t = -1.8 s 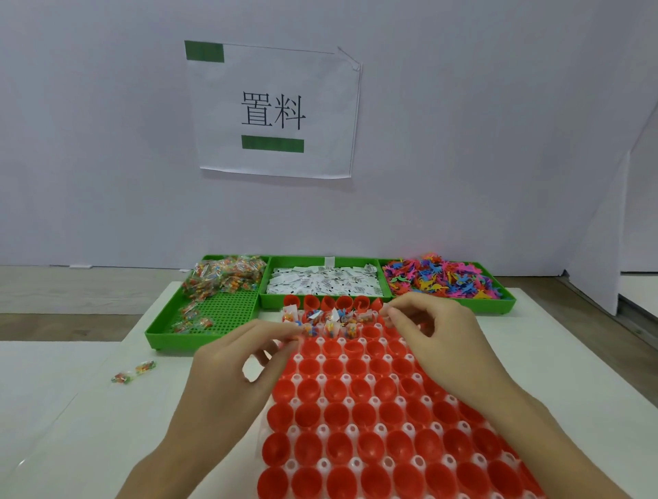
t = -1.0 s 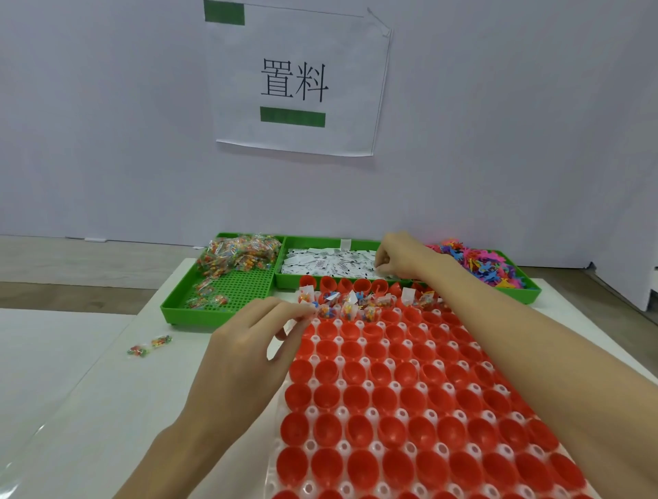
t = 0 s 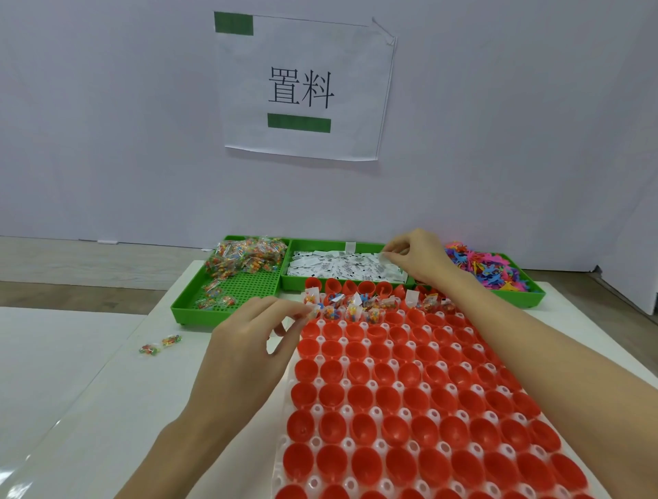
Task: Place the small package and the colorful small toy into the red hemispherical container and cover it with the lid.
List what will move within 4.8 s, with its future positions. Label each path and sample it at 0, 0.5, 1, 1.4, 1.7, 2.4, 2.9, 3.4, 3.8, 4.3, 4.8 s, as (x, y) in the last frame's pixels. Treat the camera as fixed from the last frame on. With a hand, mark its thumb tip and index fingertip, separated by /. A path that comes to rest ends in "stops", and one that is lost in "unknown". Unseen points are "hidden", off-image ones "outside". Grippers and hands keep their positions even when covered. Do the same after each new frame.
small clear candy packet: (313, 313) (330, 322) (373, 372) (375, 370) (379, 370) (364, 354) (359, 346) (358, 348) (368, 349) (378, 357) (392, 367)
small white paper slip: (386, 258) (381, 322) (389, 362) (371, 358) (372, 360) (359, 348) (352, 341) (352, 343) (358, 341) (377, 364) (382, 357)
small pink plastic toy: hidden hidden hidden hidden hidden hidden hidden (441, 253) (386, 305) (364, 337) (384, 344)
left hand: (305, 324)/(310, 313) (322, 320)/(326, 303) (372, 373)/(366, 341) (372, 372)/(368, 350) (374, 370)/(368, 357) (360, 363)/(355, 351) (353, 358)/(347, 342) (352, 352)/(347, 344) (362, 357)/(355, 348) (375, 363)/(364, 356) (387, 365)/(377, 346)
right hand: (384, 252)/(385, 253) (383, 315)/(379, 313) (393, 353)/(385, 349) (381, 361)/(370, 355) (388, 358)/(383, 356) (434, 260)/(430, 259) (443, 266)/(437, 260) (446, 254)/(444, 259) (394, 321)/(382, 323) (388, 364)/(371, 363) (399, 363)/(394, 356)

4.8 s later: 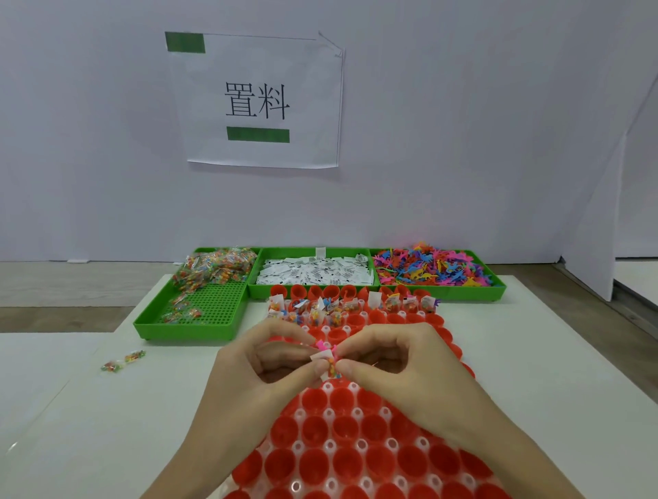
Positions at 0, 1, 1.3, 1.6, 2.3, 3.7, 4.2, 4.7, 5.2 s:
small clear candy packet: (332, 368) (356, 314) (355, 316) (354, 319) (356, 317) (361, 316) (356, 317) stops
small white paper slip: (323, 359) hidden hidden hidden hidden hidden (354, 316) stops
small pink plastic toy: (325, 347) (357, 305) (356, 309) (355, 312) (358, 314) hidden (357, 308) (349, 309) (355, 307)
left hand: (327, 367)/(317, 350) (359, 309)/(357, 297) (353, 309)/(359, 305) (351, 309)/(359, 305) (353, 313)/(361, 308) (362, 309)/(367, 307) (349, 312)/(349, 312) (348, 335)/(351, 335) (221, 299)/(217, 290)
right hand: (339, 365)/(334, 357) (358, 314)/(360, 307) (353, 315)/(357, 309) (353, 318)/(355, 309) (360, 320)/(365, 315) (397, 292)/(368, 310) (355, 301)/(346, 294) (349, 306)/(341, 301) (363, 279)/(359, 282)

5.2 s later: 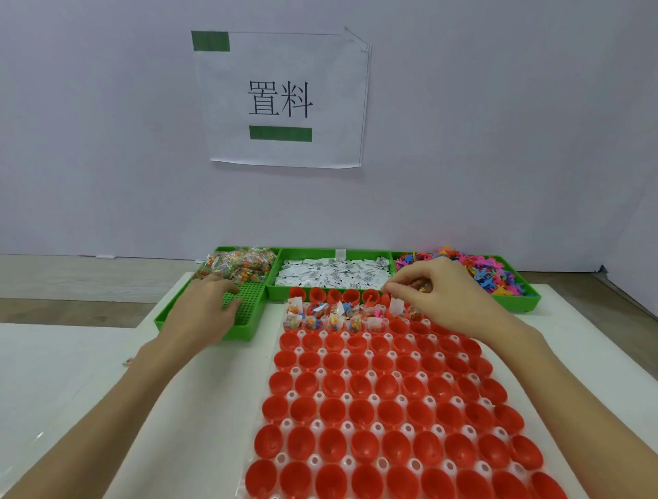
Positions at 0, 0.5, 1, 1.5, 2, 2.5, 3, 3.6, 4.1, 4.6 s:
small clear candy packet: hidden hidden (290, 331) (272, 324) (271, 324) (284, 330) (318, 359) (310, 359) (301, 356) (304, 357)
small white paper slip: hidden hidden hidden hidden (358, 280) (354, 271) (323, 366) (318, 363) (306, 359) (309, 361)
left hand: (240, 300)/(236, 290) (227, 306)/(228, 305) (292, 342)/(294, 326) (276, 333)/(276, 320) (276, 333)/(275, 319) (291, 341)/(288, 318) (316, 366)/(314, 346) (313, 370)/(310, 356) (306, 364)/(303, 351) (310, 363)/(307, 348)
right hand: (386, 285)/(382, 288) (388, 288)/(384, 298) (383, 287)/(372, 290) (349, 288)/(349, 285) (357, 279)/(359, 278) (350, 269)/(354, 267) (334, 353)/(324, 353) (383, 307)/(365, 307) (439, 280)/(431, 276) (419, 261)/(418, 259)

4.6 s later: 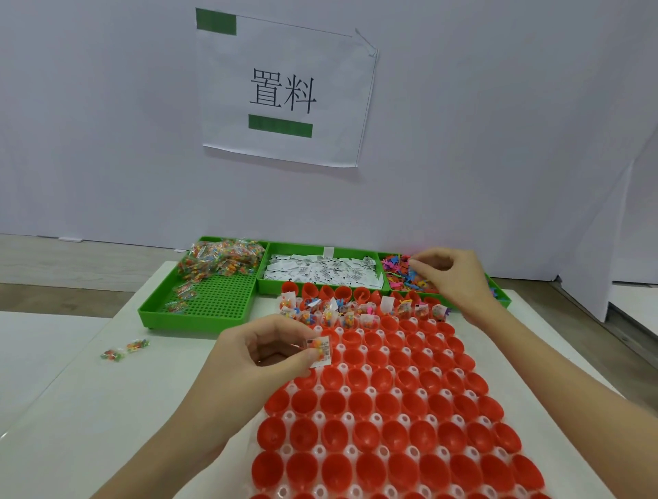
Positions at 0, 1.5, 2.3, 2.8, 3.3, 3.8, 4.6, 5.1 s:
small clear candy packet: (318, 349) (397, 306) (388, 327) stops
small white paper slip: (322, 353) (401, 301) hidden hidden (392, 321) stops
small pink plastic toy: (406, 259) (398, 297) hidden hidden hidden hidden hidden hidden
small clear candy packet: hidden hidden hidden hidden hidden hidden (235, 294) (288, 335)
left hand: (321, 355)/(317, 341) (395, 303)/(398, 297) (394, 319)/(398, 319) (399, 320)/(393, 314) (296, 279)/(297, 274) (217, 307)/(214, 305) (234, 304)/(242, 285) (279, 347)/(295, 329)
right hand: (411, 262)/(410, 260) (402, 303)/(401, 294) (397, 322)/(387, 320) (398, 309)/(390, 309) (427, 304)/(420, 310) (417, 332)/(408, 335) (428, 337)/(419, 340) (388, 290)/(377, 289)

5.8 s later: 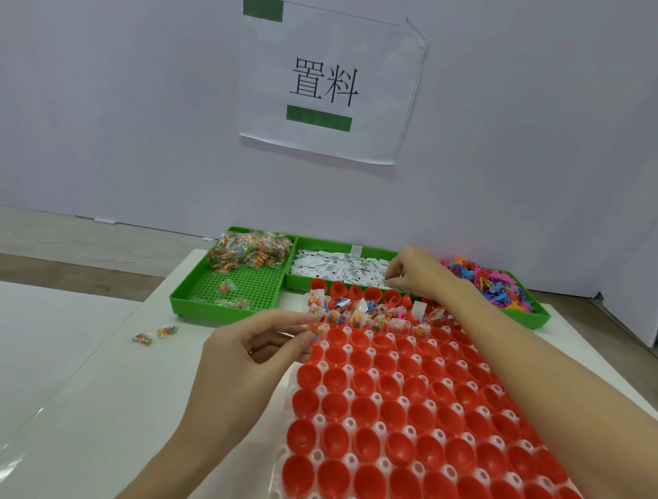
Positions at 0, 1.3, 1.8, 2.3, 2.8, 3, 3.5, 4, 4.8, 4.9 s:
small clear candy packet: (316, 330) (393, 406) (419, 387) (408, 359) (392, 357) (388, 356) (390, 354) (424, 386) (435, 380) (442, 374)
small white paper slip: hidden (391, 392) (414, 372) (402, 349) (388, 350) (384, 349) (386, 348) (424, 377) (432, 372) (441, 366)
small pink plastic toy: hidden hidden hidden hidden hidden hidden (443, 275) (429, 367) (440, 362) (446, 356)
left hand: (307, 338)/(314, 320) (379, 402)/(377, 375) (411, 385)/(412, 364) (395, 358)/(396, 342) (380, 360)/(379, 341) (377, 360)/(374, 340) (379, 355)/(377, 336) (417, 389)/(406, 367) (420, 381)/(417, 360) (431, 378)/(427, 365)
right hand: (391, 283)/(388, 283) (396, 395)/(378, 394) (411, 385)/(410, 374) (491, 334)/(479, 328) (442, 275)/(445, 282) (422, 288)/(438, 291) (444, 271)/(444, 272) (428, 362)/(426, 364) (430, 382)/(430, 373) (435, 377)/(436, 372)

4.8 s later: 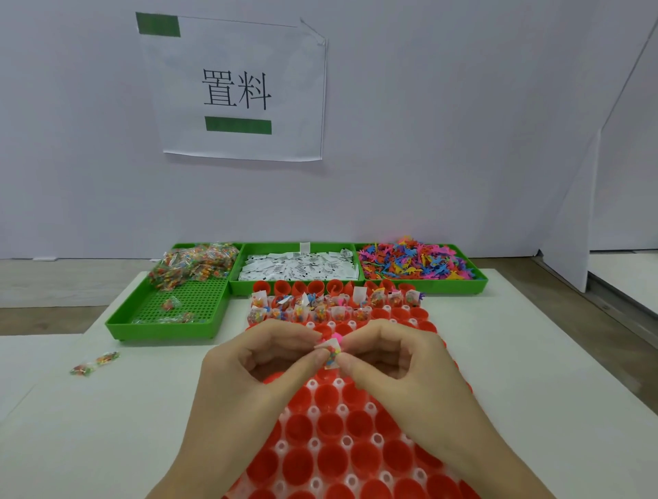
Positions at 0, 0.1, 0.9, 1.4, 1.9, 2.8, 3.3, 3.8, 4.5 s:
small clear candy packet: (332, 356) (340, 350) (382, 309) (384, 313) stops
small white paper slip: (329, 350) (339, 343) (383, 303) (383, 308) (382, 312) stops
small pink plastic toy: (337, 339) (344, 333) (383, 296) (387, 300) (386, 302) stops
small clear candy packet: hidden hidden hidden hidden hidden hidden hidden (199, 309) (242, 317)
left hand: (325, 360)/(320, 341) (336, 355)/(332, 344) (379, 308)/(376, 302) (379, 306)/(382, 310) (380, 307)/(382, 298) (300, 281)/(300, 281) (195, 310)/(190, 319) (200, 302)/(190, 304) (234, 316)/(241, 314)
right hand: (339, 360)/(337, 351) (347, 354)/(345, 349) (387, 307)/(388, 303) (386, 307)/(379, 307) (387, 306)/(382, 304) (387, 292)/(386, 306) (404, 305)/(393, 320) (419, 301)/(406, 311) (413, 306)/(402, 313)

